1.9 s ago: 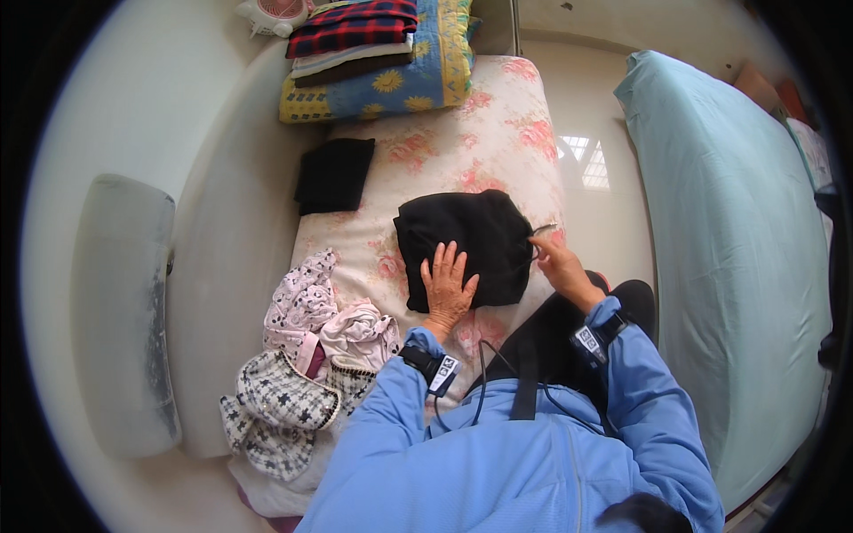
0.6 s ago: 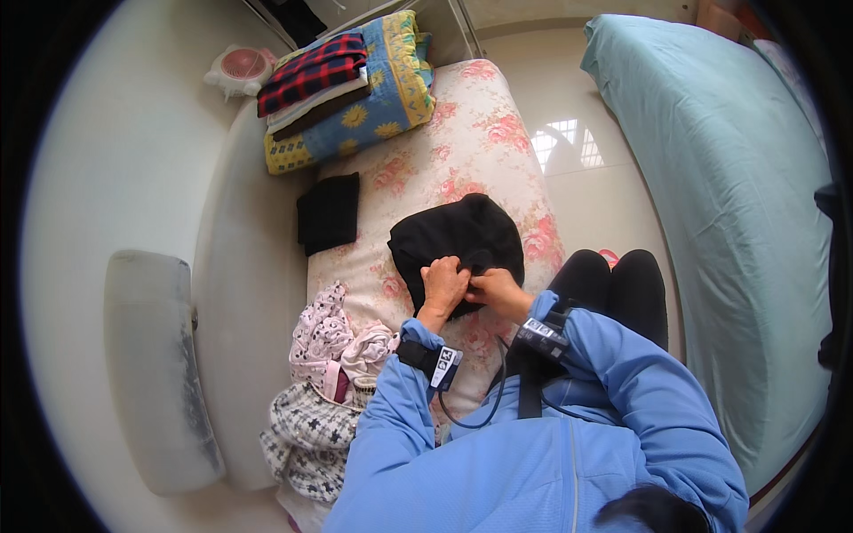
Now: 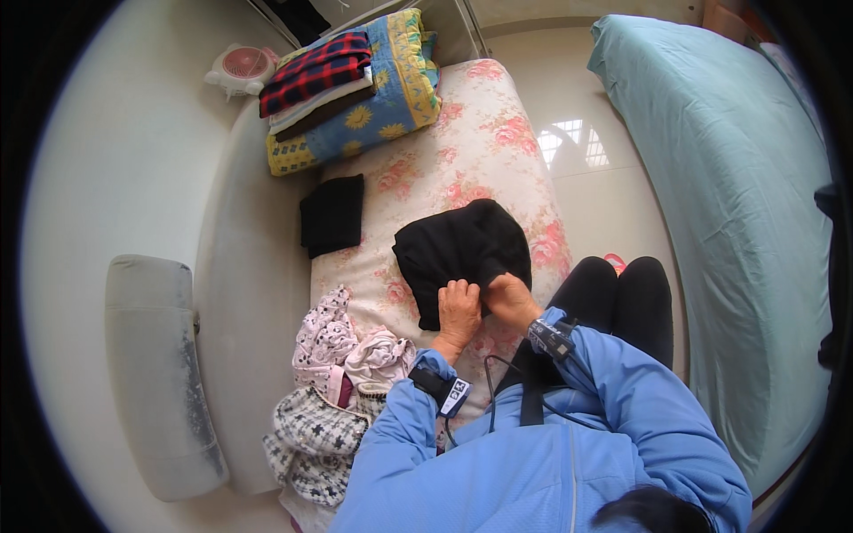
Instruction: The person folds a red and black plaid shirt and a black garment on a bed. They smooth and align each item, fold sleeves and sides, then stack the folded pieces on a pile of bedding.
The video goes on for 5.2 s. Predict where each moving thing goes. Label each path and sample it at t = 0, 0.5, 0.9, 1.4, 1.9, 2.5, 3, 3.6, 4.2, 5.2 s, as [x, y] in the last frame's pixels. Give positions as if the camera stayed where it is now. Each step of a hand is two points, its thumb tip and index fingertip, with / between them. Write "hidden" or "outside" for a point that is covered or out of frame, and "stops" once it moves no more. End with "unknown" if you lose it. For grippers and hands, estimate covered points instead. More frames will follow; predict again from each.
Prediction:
folded black garment: [462, 257] [462, 258] [460, 261] [460, 266] [459, 265] [465, 261] [465, 260] [463, 260] [457, 267] [452, 233]
left hand: [478, 300]/[474, 294] [467, 296]/[454, 287] [416, 265]/[408, 275] [412, 258]/[414, 256] [403, 247]/[413, 249] [396, 246]/[389, 246] [447, 278]/[416, 265] [440, 283]/[437, 280] [387, 279]/[397, 275] [395, 223]/[377, 225]
right hand: [487, 284]/[487, 280] [503, 247]/[508, 252] [485, 237]/[484, 236] [470, 219]/[466, 220] [472, 209]/[467, 209] [490, 208]/[491, 208] [488, 263]/[481, 232] [497, 263]/[510, 244] [517, 215]/[504, 222] [472, 196]/[469, 174]

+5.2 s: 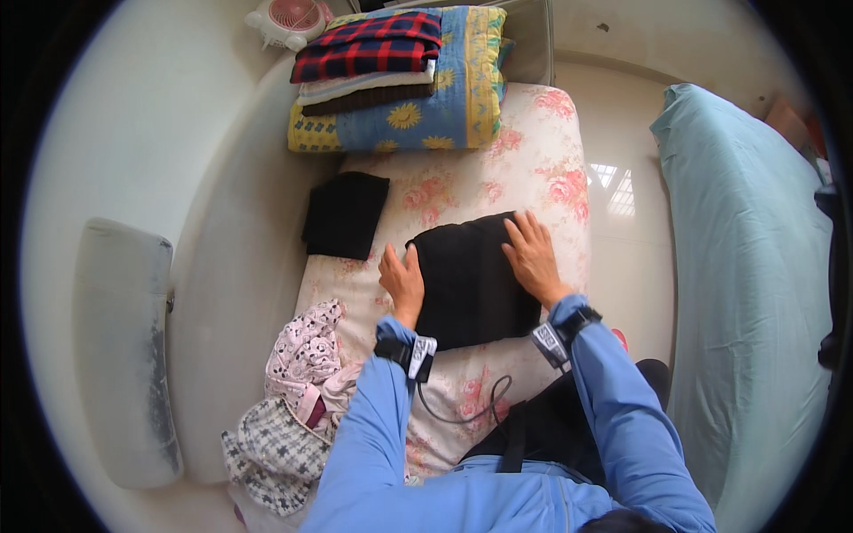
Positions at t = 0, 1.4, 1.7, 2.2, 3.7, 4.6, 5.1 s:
left hand: [413, 249]/[391, 243] [415, 242]/[423, 258] [410, 242]/[403, 250] [395, 241]/[392, 248] [469, 288]/[452, 262] [377, 320]/[356, 308] [381, 319]/[359, 305]
right hand: [506, 247]/[510, 222] [504, 242]/[523, 216] [510, 229]/[520, 221] [513, 229]/[518, 229] [502, 295]/[500, 264] [505, 278]/[512, 263] [513, 283]/[514, 253]

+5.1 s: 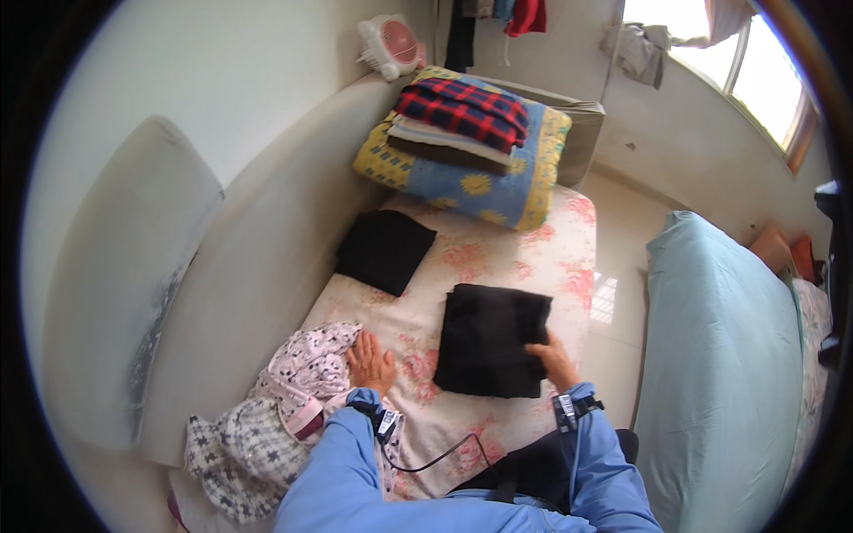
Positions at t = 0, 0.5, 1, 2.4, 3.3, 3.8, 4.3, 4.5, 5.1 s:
folded black garment: [492, 340] [510, 287] [365, 213] [386, 250] [379, 249] [379, 247] [376, 246] [367, 233] [383, 170]
left hand: [389, 354]/[371, 335] [394, 355]/[376, 336] [395, 361]/[378, 340] [381, 344]/[368, 332] [349, 258]/[352, 278] [348, 249]/[350, 263] [341, 244]/[341, 252] [336, 222]/[335, 224] [352, 201]/[362, 190]
right hand: [527, 349]/[529, 325] [528, 278]/[521, 247] [403, 203]/[405, 188] [488, 343]/[486, 325] [497, 347]/[497, 326] [496, 348]/[497, 327] unknown

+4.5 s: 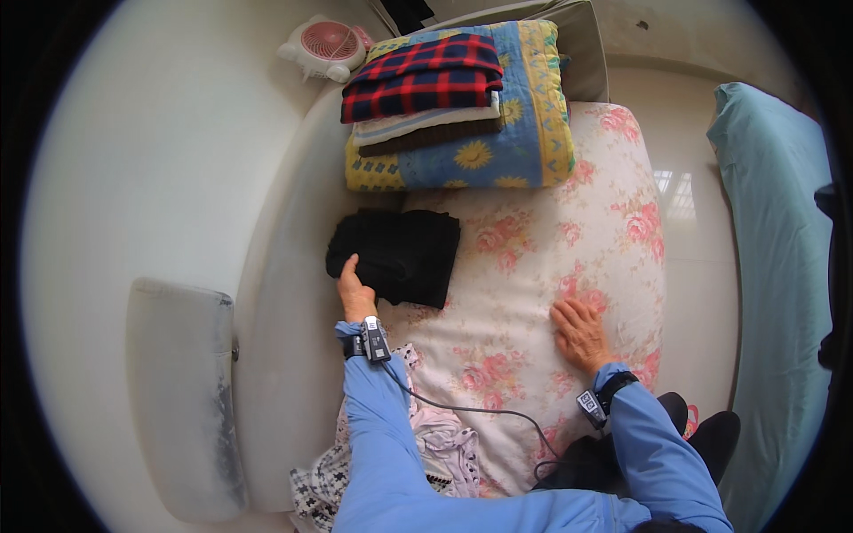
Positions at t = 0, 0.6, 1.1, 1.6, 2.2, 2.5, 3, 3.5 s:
folded black garment: [391, 249] [367, 188] [408, 251] stops
left hand: [353, 254]/[357, 253] [351, 236]/[354, 221] [394, 297]/[395, 276] unknown

